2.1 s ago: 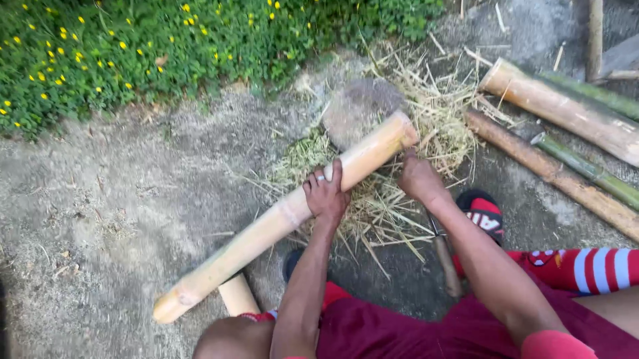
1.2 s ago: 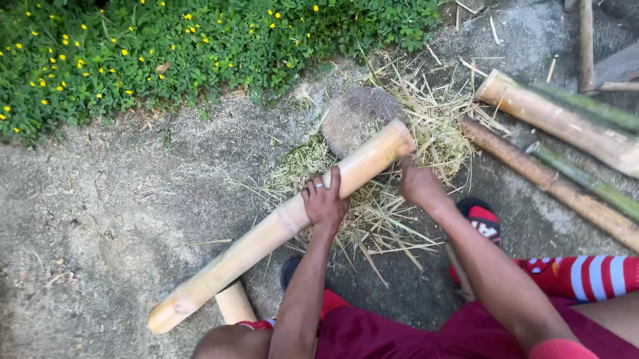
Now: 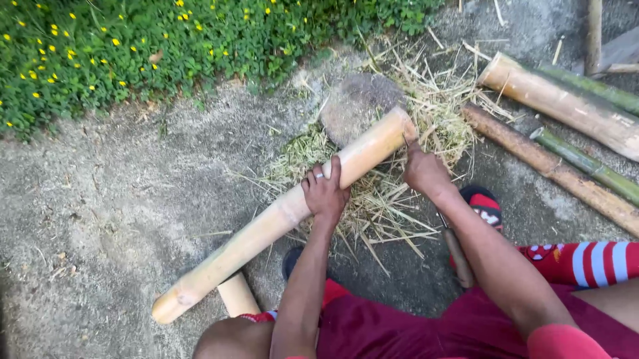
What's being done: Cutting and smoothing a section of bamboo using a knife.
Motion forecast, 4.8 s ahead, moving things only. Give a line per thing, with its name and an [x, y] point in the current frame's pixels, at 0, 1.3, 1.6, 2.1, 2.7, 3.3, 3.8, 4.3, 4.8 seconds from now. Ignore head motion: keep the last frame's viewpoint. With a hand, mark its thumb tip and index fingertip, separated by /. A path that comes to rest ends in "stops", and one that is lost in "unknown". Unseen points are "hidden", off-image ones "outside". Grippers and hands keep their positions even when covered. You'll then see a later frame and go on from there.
long knife with wooden handle: [441, 216] [446, 225] [447, 219] [441, 219] [447, 219] [447, 219] [432, 227] [443, 222] [443, 222]

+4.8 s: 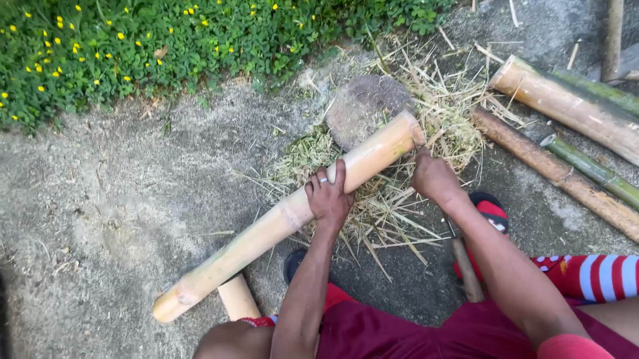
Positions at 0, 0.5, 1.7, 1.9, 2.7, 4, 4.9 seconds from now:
right hand: [422, 172]/[425, 156] [426, 167]/[426, 154] [422, 173]/[419, 159] [427, 166]/[424, 157] [423, 168]/[421, 157] [409, 168]/[408, 159] [415, 163]/[412, 150]

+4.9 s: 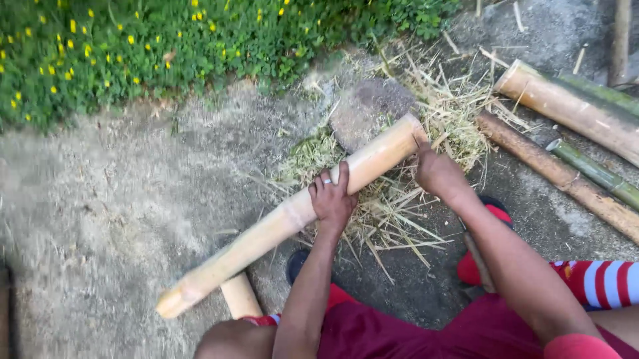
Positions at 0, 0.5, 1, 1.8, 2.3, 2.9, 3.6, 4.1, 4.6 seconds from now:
long knife with wooden handle: [459, 219] [442, 231] [451, 223] [461, 225] [454, 229] [452, 233] [454, 230] [446, 230] [447, 232]
left hand: [354, 194]/[342, 160] [355, 192]/[344, 159] [356, 192]/[345, 158] [352, 195]/[341, 161] [396, 164]/[426, 142] stops
right hand: [420, 164]/[417, 150] [416, 182]/[411, 164] [424, 171]/[425, 158] [432, 165]/[431, 158] [429, 173]/[430, 159] [428, 178]/[428, 162] stops

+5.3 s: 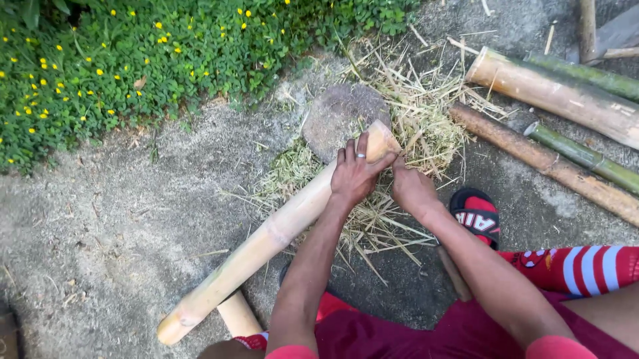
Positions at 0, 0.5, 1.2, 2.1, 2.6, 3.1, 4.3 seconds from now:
long peeled bamboo section: [280, 229] [277, 233] [276, 235] [278, 233] [276, 230] [274, 227] [278, 210]
long knife with wooden handle: [429, 232] [435, 234] [434, 233] [418, 284] [415, 286] [366, 303] [331, 216]
left hand: [372, 171]/[397, 154] [371, 171]/[394, 155] [370, 171]/[393, 154] [269, 256]/[240, 243] [267, 245]/[278, 236] [226, 263]/[238, 244] [167, 287]/[41, 310]
right hand: [404, 181]/[401, 165] [402, 181]/[399, 168] [401, 184]/[398, 165] [415, 214]/[409, 210] [425, 200]/[404, 215] [381, 345]/[363, 306] [355, 252]/[349, 225]

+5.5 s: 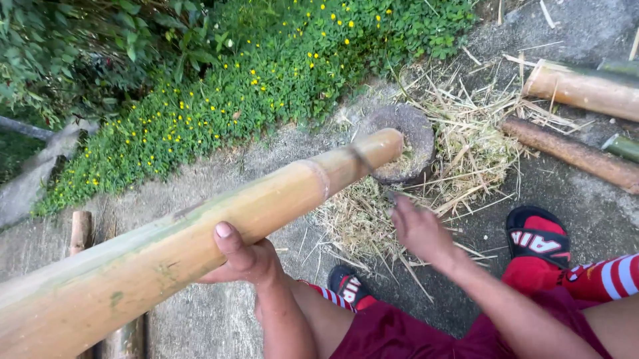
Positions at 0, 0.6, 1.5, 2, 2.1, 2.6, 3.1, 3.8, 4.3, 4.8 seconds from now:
long peeled bamboo section: [310, 182] [308, 182] [302, 188] [298, 191] [296, 189] stops
long knife with wooden handle: [384, 189] [368, 192] [353, 202] [357, 199] [392, 179] [402, 177] [370, 180] [385, 188] [373, 190] [371, 182]
left hand: [223, 231]/[167, 235] [218, 230]/[159, 244] [214, 229]/[156, 253] [214, 227]/[157, 250] [211, 228]/[155, 252] [203, 228]/[150, 252] [201, 224]/[148, 252] [206, 229]/[149, 257] [203, 227]/[149, 256] [209, 235]/[155, 265]
right hand: [395, 212]/[395, 198] [389, 214]/[388, 199] [376, 226]/[373, 204] [377, 223]/[376, 201] [397, 209]/[397, 189] [404, 196]/[405, 188] [386, 211]/[386, 195] [389, 208]/[388, 193] [382, 222]/[381, 200] [378, 218]/[379, 200]

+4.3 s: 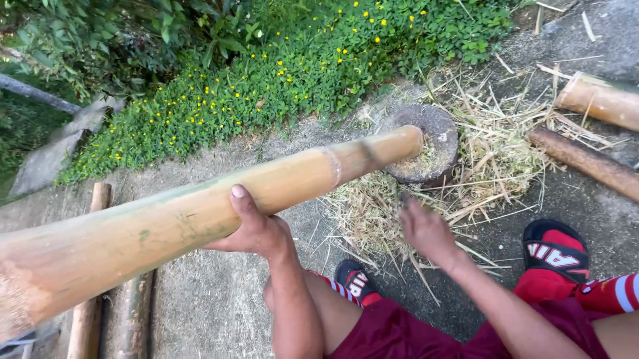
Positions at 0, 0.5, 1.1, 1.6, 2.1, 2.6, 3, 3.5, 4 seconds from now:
long peeled bamboo section: [321, 170] [322, 167] [319, 167] [320, 169] [331, 168] [333, 167] [337, 164] [332, 167] [330, 161]
long knife with wooden handle: [393, 183] [392, 176] [366, 189] [359, 201] [392, 181] [374, 197] [389, 182] [373, 197] [352, 198]
left hand: [235, 194]/[181, 220] [241, 201]/[185, 229] [240, 205]/[188, 234] [250, 209]/[193, 239] [260, 222]/[200, 243] [245, 224]/[207, 200] [254, 222]/[205, 205] [246, 224]/[201, 214] [242, 222]/[199, 214]
right hand: [400, 216]/[401, 195] [397, 212]/[398, 195] [381, 221]/[384, 202] [376, 228]/[378, 207] [399, 215]/[400, 198] [387, 231]/[387, 213] [395, 213]/[395, 206] [380, 226]/[380, 212] [377, 224]/[380, 207]

